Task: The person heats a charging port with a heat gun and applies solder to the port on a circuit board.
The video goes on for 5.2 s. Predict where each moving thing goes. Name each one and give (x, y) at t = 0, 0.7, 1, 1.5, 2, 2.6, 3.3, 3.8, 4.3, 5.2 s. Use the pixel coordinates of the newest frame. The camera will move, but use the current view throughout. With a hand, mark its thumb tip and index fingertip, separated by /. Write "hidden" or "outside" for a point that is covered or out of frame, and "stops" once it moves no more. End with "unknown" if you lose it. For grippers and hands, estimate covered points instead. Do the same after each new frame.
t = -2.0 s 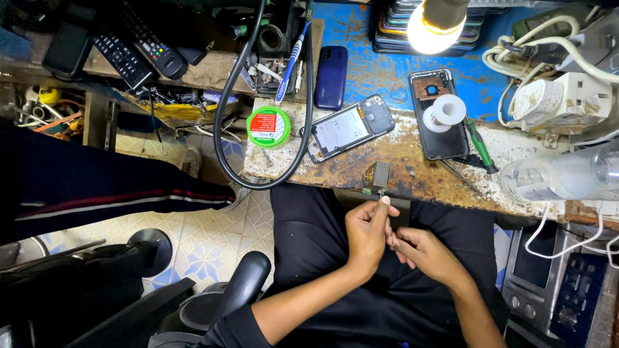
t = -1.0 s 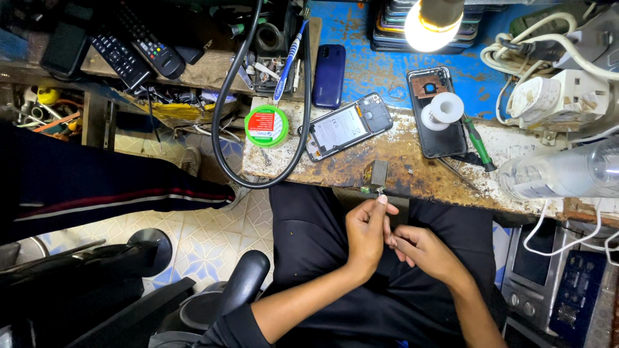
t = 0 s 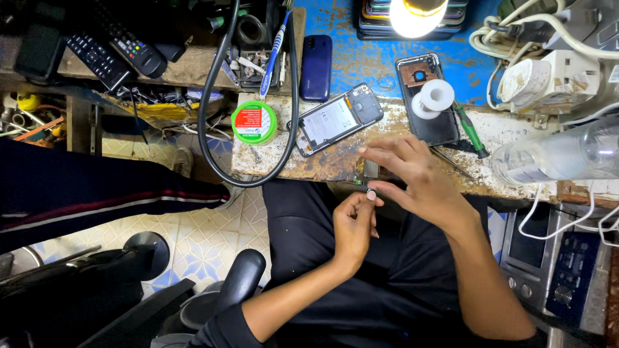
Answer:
small grey metal block: (369, 167) (407, 142) (410, 143) (409, 143) (408, 143) (402, 145) (401, 145) (401, 145) (401, 146) (382, 160)
small green circuit board with charging port: (364, 183) (363, 178) (367, 171) (371, 173) (375, 174) (375, 174) (375, 174) (375, 173) (376, 174) (363, 179)
left hand: (373, 195)/(382, 205) (360, 194)/(381, 208) (355, 188)/(367, 207) (356, 189)/(365, 210) (358, 190)/(365, 211) (358, 189)/(365, 212) (358, 189)/(366, 211) (358, 189)/(366, 209) (358, 189)/(367, 209) (369, 195)/(381, 204)
right hand: (372, 182)/(367, 147) (403, 149)/(414, 122) (409, 148)/(421, 121) (407, 148)/(418, 122) (405, 149)/(416, 122) (401, 150)/(411, 125) (400, 150)/(410, 126) (400, 150)/(410, 126) (400, 151)/(410, 126) (375, 168)/(378, 144)

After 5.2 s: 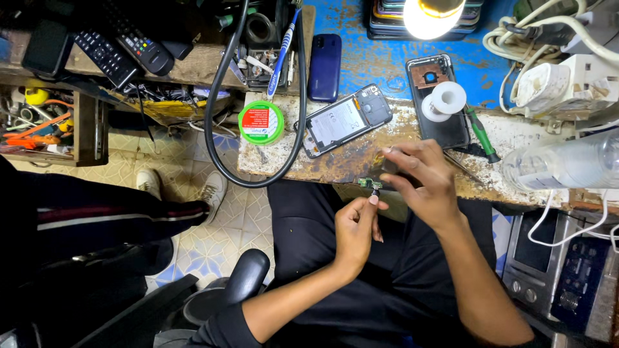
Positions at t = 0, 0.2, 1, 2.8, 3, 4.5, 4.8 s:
small grey metal block: (390, 164) (376, 163) (368, 167) (372, 158) stops
left hand: (375, 199)/(387, 208) (375, 198)/(387, 208) (374, 193)/(385, 211) (369, 244)/(385, 259) (372, 241)/(386, 257) (418, 282)/(410, 289) (456, 106)/(462, 73)
right hand: (382, 172)/(386, 148) (370, 179)/(368, 156) (363, 187)/(362, 157) unknown

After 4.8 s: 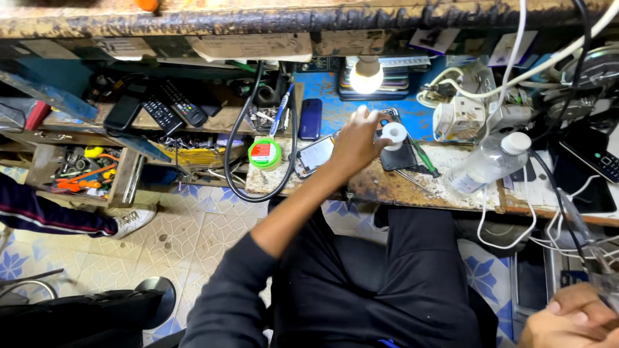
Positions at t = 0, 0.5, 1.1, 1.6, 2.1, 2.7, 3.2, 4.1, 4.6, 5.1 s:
white solder wire spool: (393, 134) (394, 120) (319, 203) (331, 224) (332, 227) (316, 212) (326, 215) (328, 214) stops
soldering iron with black handle: (595, 263) (581, 269) (443, 225) (387, 213) (382, 217) (396, 205) (418, 197) (414, 195) (415, 188) (406, 200)
left hand: (392, 136)/(392, 115) (398, 135)/(387, 113) (319, 203)/(326, 190) (349, 225)/(343, 206) (348, 227)/(336, 219) (329, 206)/(322, 209) (333, 207)/(325, 207) (329, 213)/(326, 207) (332, 210)/(328, 203) (335, 206)/(328, 204)
right hand: (547, 268)/(521, 267) (565, 285)/(589, 266) (458, 241)/(459, 229) (382, 227)/(380, 222) (364, 239)/(370, 228) (397, 228)/(399, 208) (429, 202)/(433, 200) (424, 202)/(429, 198) (420, 190)/(431, 186) (413, 200)/(419, 195)

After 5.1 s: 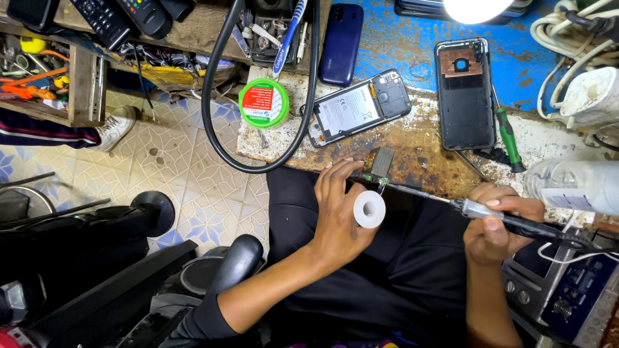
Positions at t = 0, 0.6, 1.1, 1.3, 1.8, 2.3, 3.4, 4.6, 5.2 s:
soldering iron with black handle: (478, 210) (475, 210) (474, 211) (474, 211) (472, 215) (471, 224) (468, 221) stops
right hand: (491, 216)/(500, 207) (489, 217)/(500, 208) (488, 221)/(499, 210) (489, 222)/(498, 211) (485, 226)/(496, 213) (484, 238)/(493, 226) (481, 234)/(490, 221) (484, 230)/(497, 219) (481, 230)/(490, 219)

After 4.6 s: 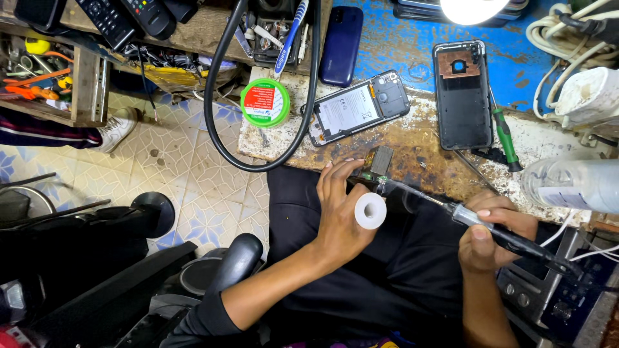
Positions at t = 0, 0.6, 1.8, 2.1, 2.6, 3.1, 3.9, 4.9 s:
soldering iron with black handle: (468, 217) (465, 217) (458, 221) (459, 221) (458, 222) (458, 222) (458, 223) (449, 196)
left hand: (381, 204)/(369, 202) (381, 206)/(370, 201) (373, 211)/(367, 203) (373, 213)/(367, 202) (372, 214)/(367, 202) (372, 215)/(366, 203) (370, 214)/(366, 202) (363, 205)/(362, 192)
right hand: (481, 227)/(493, 217) (477, 227)/(487, 217) (468, 234)/(472, 222) (469, 236)/(475, 221) (468, 237)/(473, 222) (469, 238)/(474, 222) (468, 239)/(474, 223) (460, 198)/(469, 185)

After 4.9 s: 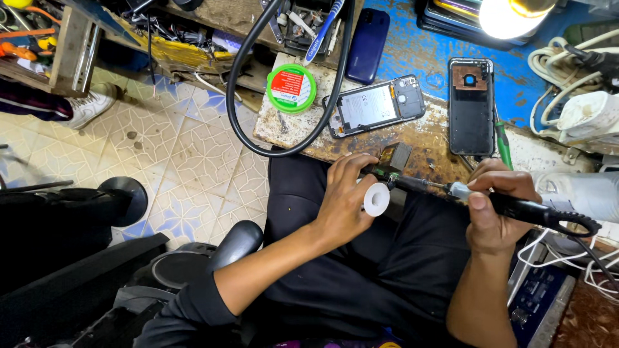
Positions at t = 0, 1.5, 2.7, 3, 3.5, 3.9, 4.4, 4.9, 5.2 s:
soldering iron with black handle: (464, 192) (454, 191) (453, 195) (455, 196) (450, 197) stops
right hand: (477, 193)/(481, 184) (464, 194)/(468, 186) (463, 200)/(467, 189) (467, 201)/(472, 191) (459, 205)/(465, 193) (459, 205)/(462, 193) stops

